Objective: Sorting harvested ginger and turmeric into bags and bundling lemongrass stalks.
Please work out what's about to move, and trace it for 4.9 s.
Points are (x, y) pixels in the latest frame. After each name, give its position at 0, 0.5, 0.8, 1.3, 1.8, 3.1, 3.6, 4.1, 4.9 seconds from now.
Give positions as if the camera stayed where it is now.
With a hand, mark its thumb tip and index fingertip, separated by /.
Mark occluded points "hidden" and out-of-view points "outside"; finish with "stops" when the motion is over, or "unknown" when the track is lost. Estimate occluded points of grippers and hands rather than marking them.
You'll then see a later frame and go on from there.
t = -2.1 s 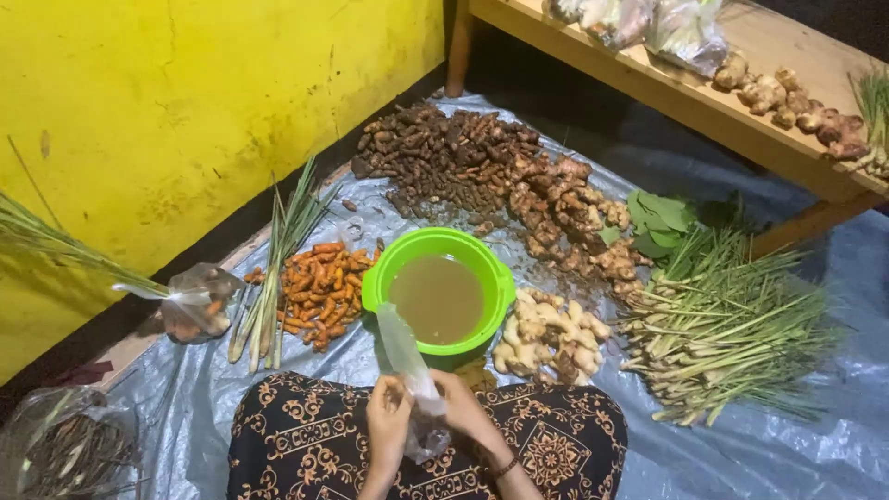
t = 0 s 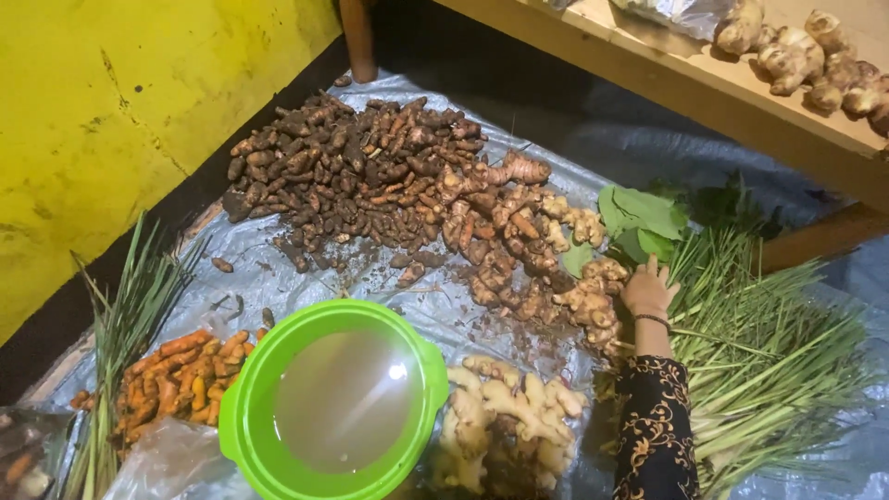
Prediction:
yellow-brown wiping cloth: (411, 491) (411, 491) (411, 491) (408, 492) (406, 492) outside outside outside outside
small glossy green leaf: hidden hidden (595, 273) outside outside outside outside outside outside
dark green oval leaf: hidden (661, 239) (578, 292) outside outside outside outside outside outside
right hand: (623, 275)/(642, 262) (646, 292)/(656, 271) (600, 321)/(599, 315) outside outside outside outside outside outside

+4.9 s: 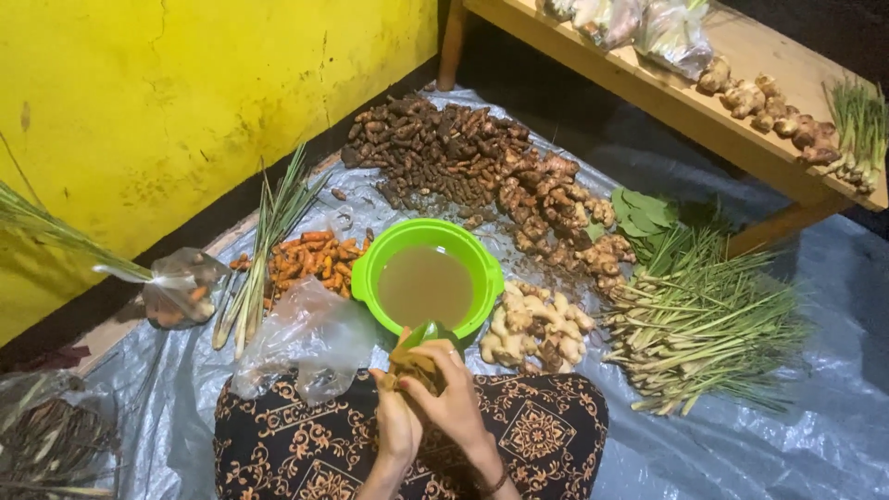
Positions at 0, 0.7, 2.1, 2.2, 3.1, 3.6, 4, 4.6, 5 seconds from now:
yellow-brown wiping cloth: (414, 368) (444, 346) (528, 353) (508, 376) (439, 399) (461, 355) (436, 358) (444, 365) (418, 415)
small glossy green leaf: (424, 337) hidden (483, 353) (466, 385) (427, 462) stops
dark green oval leaf: (444, 343) hidden (426, 374) (420, 368) (428, 361) (439, 384) (422, 382) (429, 393) (412, 371)
left hand: (373, 374)/(410, 349) (437, 378)/(448, 363) (415, 366)/(417, 333) (407, 362)/(411, 331) (414, 370)/(430, 343) (423, 379)/(450, 363) (410, 366)/(435, 341) (413, 366)/(449, 358) (384, 356)/(394, 322)
right hand: (401, 380)/(406, 351) (446, 346)/(446, 333) (507, 348)/(515, 337) (488, 378)/(490, 362) (428, 409)/(439, 375) (452, 362)/(447, 346) (435, 371)/(429, 353) (433, 366)/(429, 351) (411, 423)/(397, 405)

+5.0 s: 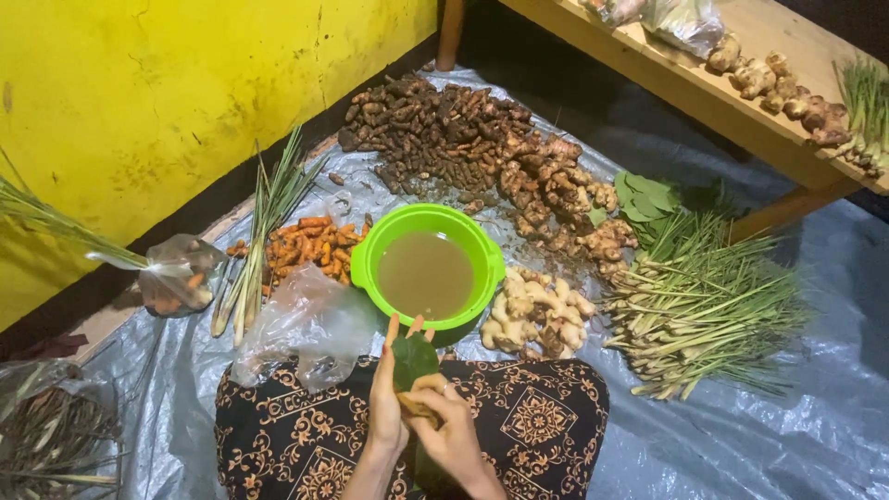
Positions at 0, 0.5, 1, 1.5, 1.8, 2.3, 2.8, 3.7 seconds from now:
yellow-brown wiping cloth: (420, 407) (436, 346) (474, 348) (467, 339) (450, 380) (467, 386) (462, 348) (522, 336)
dark green oval leaf: (414, 362) (425, 378) (430, 369) (427, 369) (417, 357) (405, 355) (441, 393) (417, 396)
left hand: (386, 348)/(395, 313) (410, 361)/(437, 348) (403, 355)/(426, 339) (396, 356)/(423, 341) (391, 351)/(417, 326) (377, 346)/(402, 321) (428, 374)/(449, 365) (399, 380)/(412, 358)
right hand: (412, 415)/(399, 397) (430, 357)/(427, 342) (464, 347)/(465, 333) (462, 339)/(458, 322) (450, 379)/(446, 362) (455, 393)/(455, 376) (460, 350)/(454, 338) (511, 329)/(513, 316)

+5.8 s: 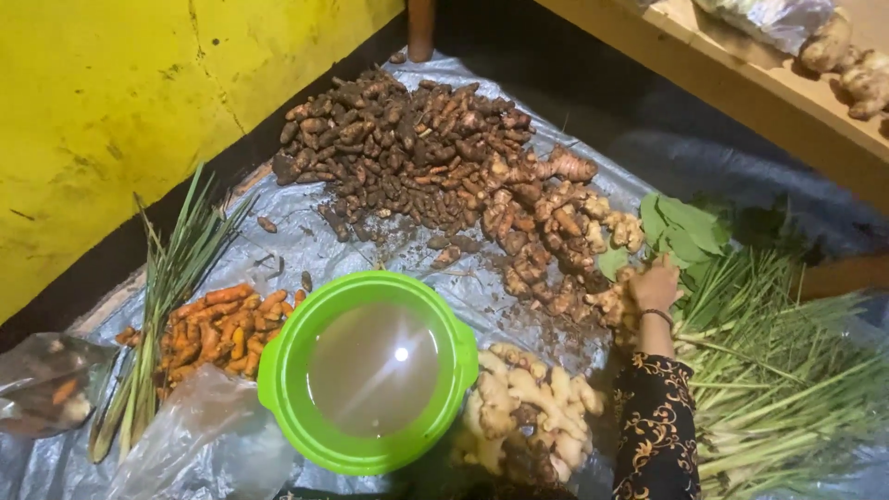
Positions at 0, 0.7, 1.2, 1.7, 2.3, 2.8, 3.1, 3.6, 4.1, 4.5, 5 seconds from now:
yellow-brown wiping cloth: hidden (774, 284) outside outside outside outside outside outside outside outside outside
large broad green leaf: (676, 250) (723, 256) outside outside outside outside outside outside outside outside outside
right hand: (632, 268)/(654, 258) (797, 282)/(783, 247) outside outside outside outside outside outside outside outside outside

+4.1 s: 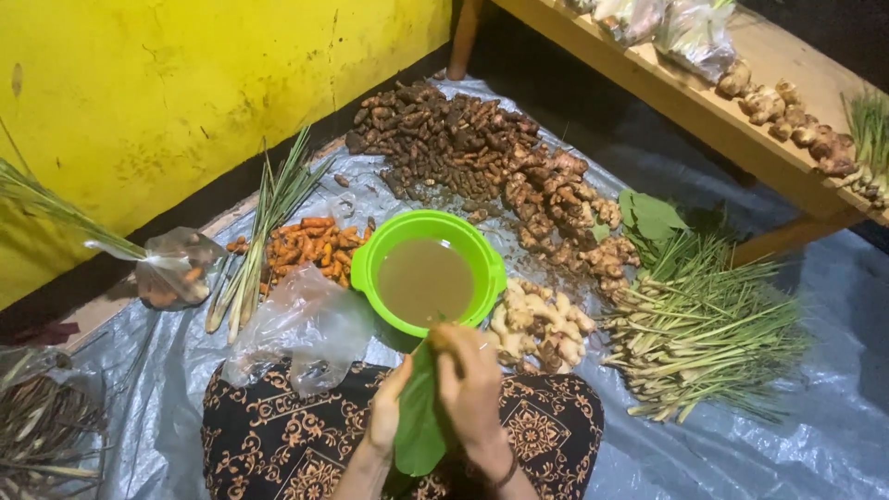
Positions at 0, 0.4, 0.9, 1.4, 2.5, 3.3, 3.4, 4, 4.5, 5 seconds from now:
yellow-brown wiping cloth: (442, 340) (433, 352) (402, 407) (400, 412) (438, 392) (398, 416) (373, 458) (505, 389) (442, 375) (487, 380)
large broad green leaf: (420, 408) (417, 393) (414, 370) (407, 371) (399, 384) (389, 370) (385, 370) (423, 371) (430, 377) (429, 363)
left hand: (410, 360)/(444, 340) (401, 350)/(435, 331) (393, 345)/(424, 317) (380, 342)/(408, 309) (349, 330)/(406, 299) (378, 343)/(396, 294) (374, 342)/(390, 291) (412, 351)/(369, 306) (424, 367)/(428, 343) (396, 350)/(394, 331)
right hand: (443, 351)/(436, 330) (434, 363)/(427, 338) (407, 423)/(393, 400) (403, 430)/(389, 403) (431, 391)/(423, 374) (399, 432)/(386, 414) (375, 475)/(362, 470) (508, 383)/(503, 363) (437, 388)/(434, 356) (476, 377)/(491, 348)

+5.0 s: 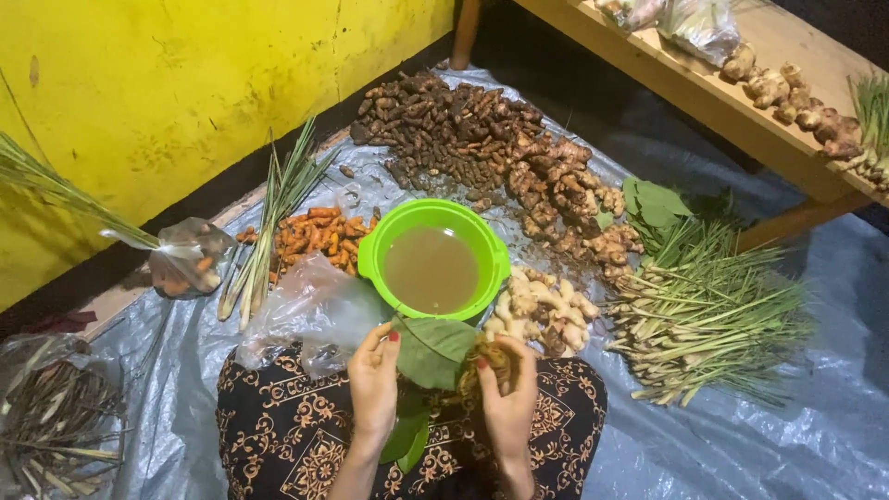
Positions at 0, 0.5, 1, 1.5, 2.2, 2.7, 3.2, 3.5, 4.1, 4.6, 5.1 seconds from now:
clear plastic bag: (310, 315) (310, 315) (310, 315) (310, 315) (310, 315) (310, 315) (374, 344) (385, 348) (428, 328) (436, 382) (422, 395)
yellow-brown wiping cloth: (490, 368) (500, 427) (477, 480) (477, 480) (477, 480) (477, 480) hidden hidden hidden hidden hidden
small glossy green leaf: (414, 449) (414, 449) (417, 446) (418, 445) (417, 418) (441, 420) (432, 444) (426, 468) hidden hidden hidden
dark green oval leaf: (404, 429) (404, 429) (404, 429) (410, 425) (405, 406) (440, 402) (415, 428) hidden hidden hidden hidden
large broad green leaf: (433, 353) (393, 366) (468, 398) (497, 390) (439, 380) (464, 382) (435, 395) (401, 433) (456, 375) (417, 347) (423, 373)
left hand: (400, 340)/(399, 321) (332, 356)/(323, 329) (424, 471)/(462, 467) (409, 434)/(406, 411) (416, 399)/(408, 387) (281, 357)/(242, 315) (347, 351)/(347, 344) (376, 361)/(379, 350) (453, 443)/(464, 431) (416, 463)/(428, 441) (364, 388)/(371, 370)
right hand: (480, 366)/(494, 338) (500, 415)/(490, 396) (469, 408)/(468, 394) (503, 390)/(499, 392) (442, 378)/(436, 380) (459, 384)/(460, 371) (430, 396)/(426, 371) (405, 436)/(395, 382) (463, 381)/(469, 370) (432, 388)/(434, 364) (410, 441)/(397, 409)

